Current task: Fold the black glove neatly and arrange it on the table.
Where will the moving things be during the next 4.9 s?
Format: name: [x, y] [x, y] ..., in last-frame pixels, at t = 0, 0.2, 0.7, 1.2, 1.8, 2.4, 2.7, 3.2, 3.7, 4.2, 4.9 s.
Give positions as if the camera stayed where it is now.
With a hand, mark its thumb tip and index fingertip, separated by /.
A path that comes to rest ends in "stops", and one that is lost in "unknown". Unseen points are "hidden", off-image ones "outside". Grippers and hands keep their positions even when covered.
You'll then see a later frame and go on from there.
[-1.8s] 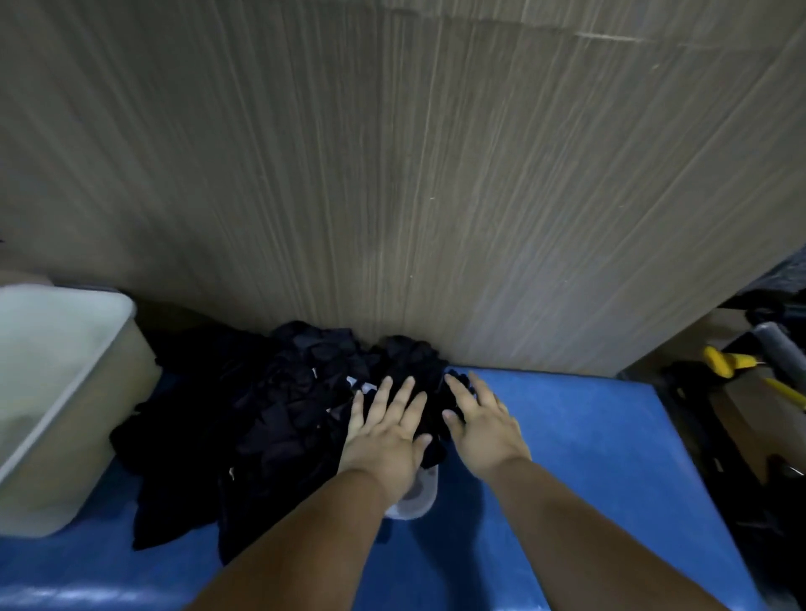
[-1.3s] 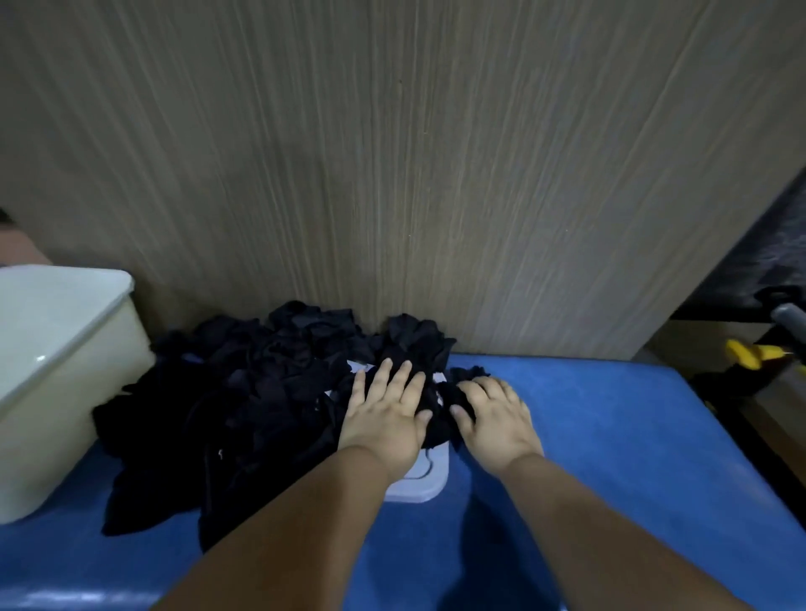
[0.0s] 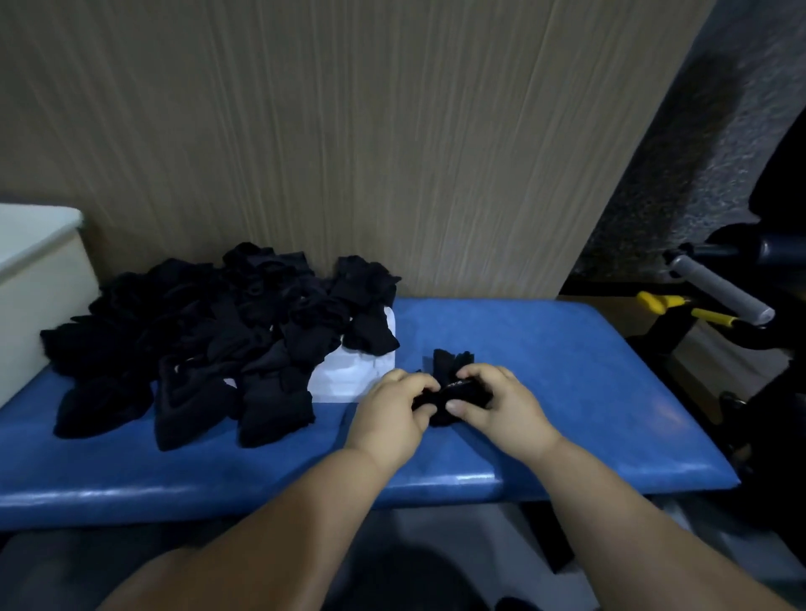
black fingerless glove: [450, 385] [455, 388] [453, 376] [441, 365] [453, 360] [430, 362] [443, 373] [473, 365] [437, 359] [460, 376] [507, 373]
left hand: [432, 403]/[439, 384] [433, 402]/[434, 398] [441, 403]/[443, 378] [422, 362]/[403, 370] [435, 342]/[425, 362] [414, 356]/[412, 350] [422, 353]/[428, 353] [435, 362]/[423, 352] [455, 351]/[439, 358] [427, 373]/[449, 356] [478, 341]/[488, 343]
right hand: [448, 409]/[455, 376] [469, 412]/[461, 375] [460, 386]/[465, 360] [448, 372]/[465, 359] [483, 364]/[487, 357] [463, 347]/[476, 358] [459, 363]/[453, 373] [487, 351]/[491, 351] [466, 365]/[460, 338] [496, 346]/[479, 377] [518, 339]/[510, 343]

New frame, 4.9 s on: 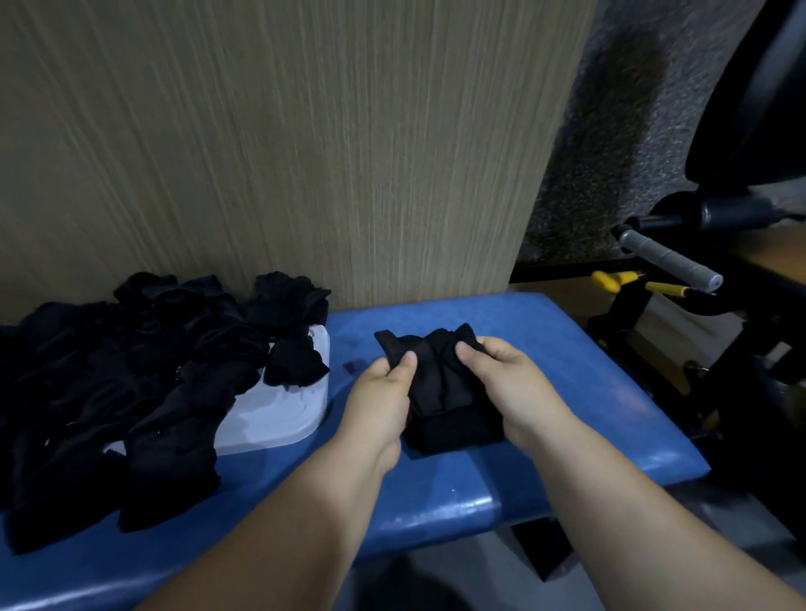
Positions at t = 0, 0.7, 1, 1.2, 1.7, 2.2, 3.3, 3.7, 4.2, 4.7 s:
black fingerless glove: [442, 391] [464, 392] [456, 393] [455, 395] [426, 429] stops
black fingerless glove: [295, 360] [295, 360] [295, 360] [295, 360] [300, 359] [314, 358] [377, 372] [371, 367] [382, 367] [384, 365]
left hand: [413, 354]/[425, 355] [452, 391]/[441, 359] [448, 396]/[435, 363] [409, 395]/[404, 374] [298, 391]/[279, 354] [298, 381]/[295, 348] [363, 383]/[349, 358] [363, 374]/[348, 370] [329, 359]/[336, 368] [322, 363]/[317, 335]
right hand: [454, 347]/[447, 353] [466, 382]/[466, 345] [464, 384]/[467, 349] [462, 377]/[463, 342] [334, 373]/[331, 349] [317, 371]/[320, 366] [378, 346]/[393, 357] [379, 370]/[379, 361] [405, 361]/[400, 345] [416, 356]/[408, 331]

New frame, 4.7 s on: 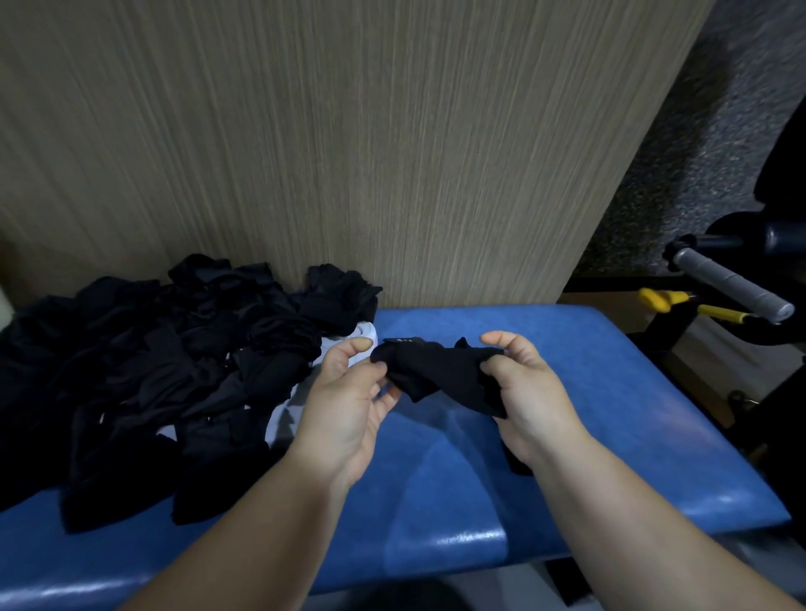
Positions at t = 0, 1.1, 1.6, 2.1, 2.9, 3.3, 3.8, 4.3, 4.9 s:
black fingerless glove: [518, 459] [518, 459] [518, 459] [518, 459] [518, 459] [518, 459] [518, 459] [518, 459] [549, 417]
black fingerless glove: [441, 372] [438, 417] [440, 425] [437, 412] [442, 392] [457, 396] [445, 408] [453, 406] [462, 409]
left hand: [384, 364]/[380, 335] [401, 369]/[414, 367] [430, 366]/[410, 353] [412, 369]/[420, 352] [412, 387]/[421, 366] [437, 402]/[444, 357] [434, 410]/[429, 377] [438, 410]/[435, 371] [446, 411]/[456, 374]
right hand: [479, 365]/[474, 339] [463, 363]/[452, 358] [457, 363]/[449, 356] [457, 369]/[447, 362] [490, 358]/[491, 353] [473, 365]/[485, 349] [469, 385]/[459, 353] [487, 378]/[485, 348] [543, 395]/[574, 407]

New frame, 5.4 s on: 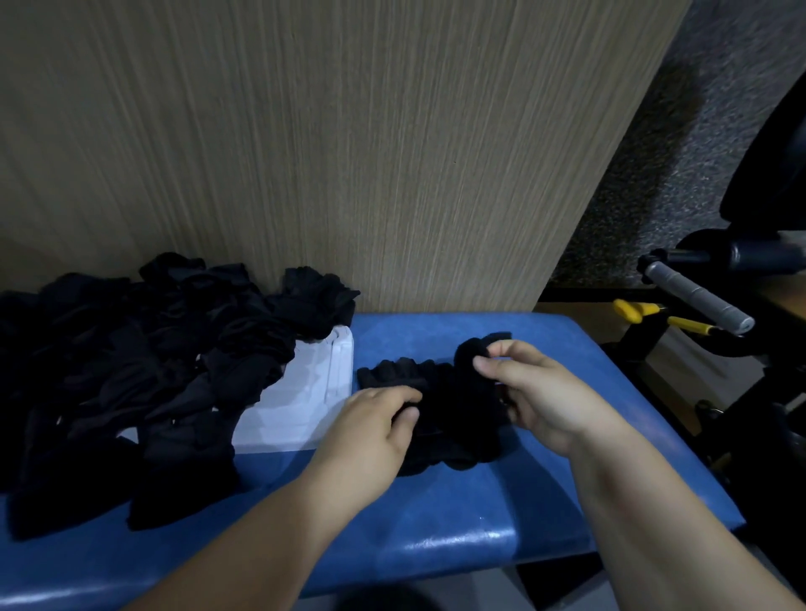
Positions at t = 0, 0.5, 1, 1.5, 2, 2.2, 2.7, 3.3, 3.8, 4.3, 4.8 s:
black fingerless glove: [480, 397] [432, 396] [417, 399] [415, 410] [408, 409] [411, 411] [415, 414] [439, 414] [425, 413] [430, 421] [422, 428]
black fingerless glove: [419, 412] [405, 440] [409, 424] [411, 428] [404, 419] [406, 419] [409, 421] [436, 405] [425, 401] [433, 412] [423, 421]
left hand: [413, 398]/[423, 378] [416, 391]/[397, 388] [383, 382]/[366, 355] [377, 391]/[382, 354] [409, 419]/[404, 380] [401, 421]/[398, 381] [374, 446]/[415, 406] [409, 405]/[418, 406] [392, 391]/[379, 358] [418, 414]/[420, 368] [419, 424]/[412, 376]
right hand: [471, 364]/[484, 356] [461, 388]/[473, 389] [436, 388]/[436, 368] [435, 383]/[434, 370] [417, 418]/[411, 380] [428, 417]/[429, 378] [461, 420]/[435, 414] [463, 475]/[443, 408] [450, 393]/[448, 393] [461, 402]/[458, 350] [431, 409]/[423, 371]

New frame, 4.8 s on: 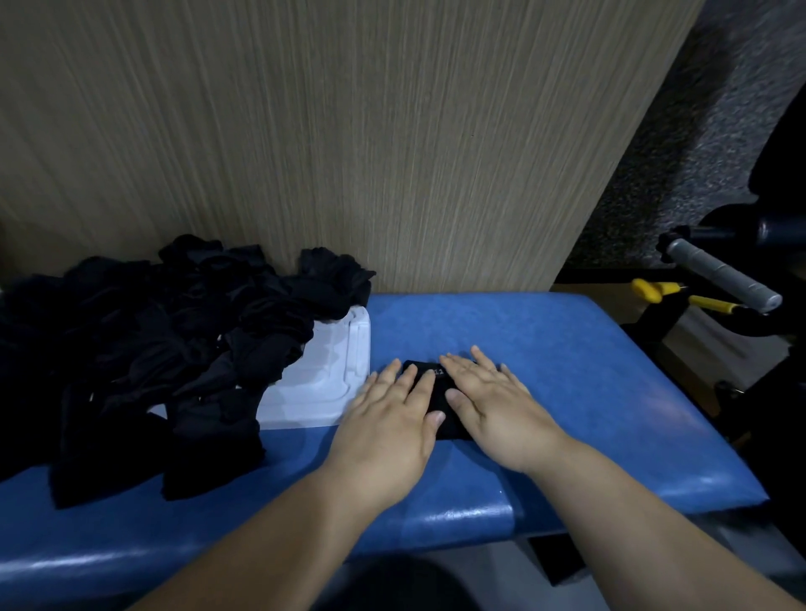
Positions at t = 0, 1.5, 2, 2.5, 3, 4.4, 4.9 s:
black fingerless glove: [443, 403] [496, 327] [536, 295] [524, 302] stops
black fingerless glove: [442, 398] [496, 321] [536, 290] [524, 299] stops
black fingerless glove: [213, 442] [213, 442] hidden hidden hidden [224, 427] [255, 431]
left hand: [438, 401]/[430, 354] [487, 329]/[455, 308] [525, 294]/[523, 291] [520, 300]/[514, 274] [516, 302]/[505, 281] [185, 425]/[179, 398] [226, 442]/[220, 397]
right hand: [449, 387]/[440, 350] [513, 313]/[517, 315] [547, 284]/[575, 274] [539, 295]/[544, 271] [540, 294]/[541, 279] [230, 427]/[259, 424] [259, 431]/[261, 431]

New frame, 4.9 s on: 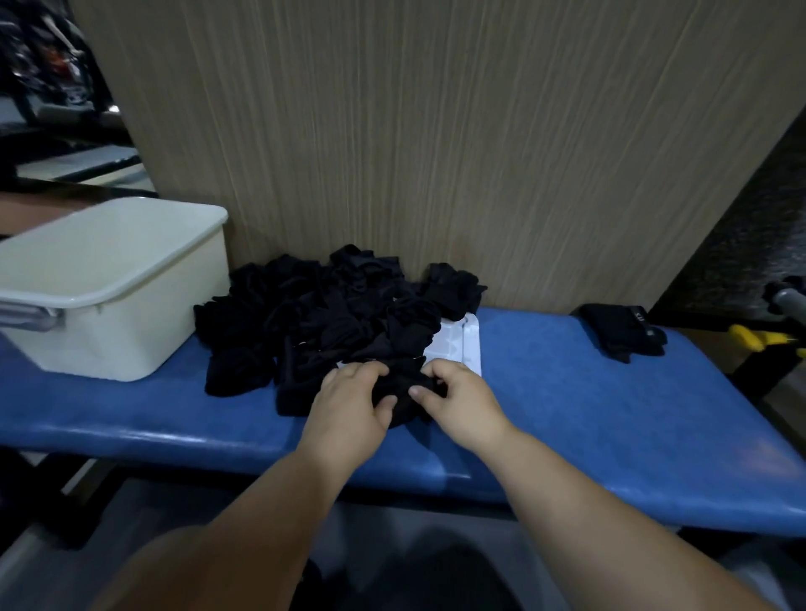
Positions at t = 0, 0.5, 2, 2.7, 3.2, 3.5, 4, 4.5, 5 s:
black fingerless glove: [401, 391] [506, 393] [560, 388] [539, 386] [551, 389] [575, 401] [629, 415] [621, 416] [620, 420]
left hand: [392, 390]/[386, 360] [502, 417]/[506, 394] [538, 380]/[528, 383] [514, 369]/[508, 368] [525, 378]/[525, 354] [551, 378]/[539, 361] [606, 406]/[596, 366] [625, 410]/[603, 379] [605, 415]/[578, 374]
right hand: [411, 388]/[417, 387] [521, 397]/[529, 394] [595, 391]/[605, 392] [588, 405]/[572, 400] [604, 360]/[567, 392] [600, 375]/[589, 383] [666, 388]/[651, 377] [636, 407]/[636, 377] [633, 412]/[633, 382]

